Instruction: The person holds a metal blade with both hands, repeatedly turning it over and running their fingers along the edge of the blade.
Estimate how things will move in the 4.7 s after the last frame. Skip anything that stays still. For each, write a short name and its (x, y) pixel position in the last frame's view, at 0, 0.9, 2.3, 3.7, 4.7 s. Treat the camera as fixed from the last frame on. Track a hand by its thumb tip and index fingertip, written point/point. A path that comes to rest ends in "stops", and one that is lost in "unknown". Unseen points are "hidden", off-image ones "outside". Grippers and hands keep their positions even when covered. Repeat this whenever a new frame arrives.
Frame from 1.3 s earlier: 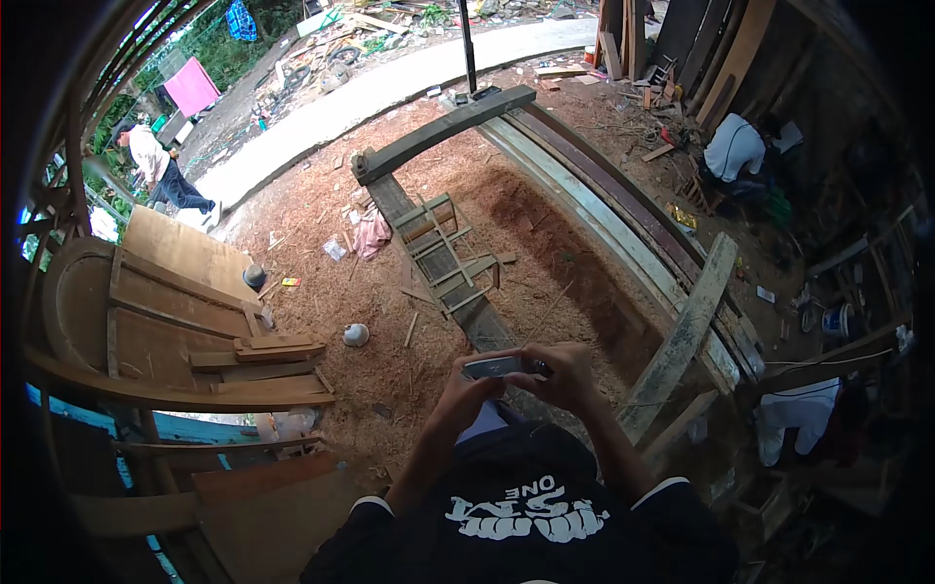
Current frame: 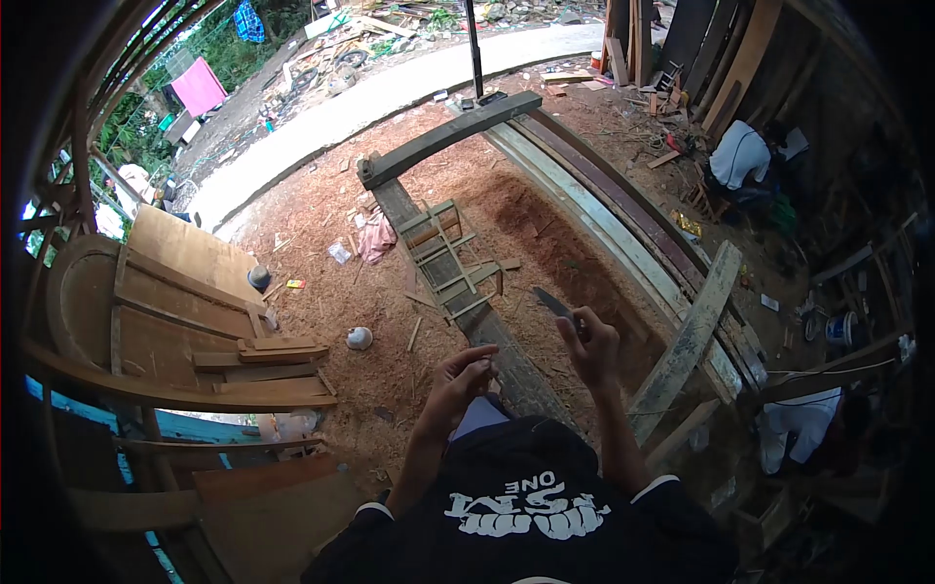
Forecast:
flat metal blade: (554, 305) (535, 315) (545, 312) (546, 366) (550, 357)
left hand: (486, 361)/(496, 349) (480, 367)/(488, 354) (504, 365)/(513, 358) (528, 379)/(538, 371) (553, 374)/(557, 371)
right hand: (559, 319)/(572, 325) (538, 331)/(554, 331) (546, 333)/(556, 335) (555, 371)/(554, 351) (562, 381)/(564, 367)

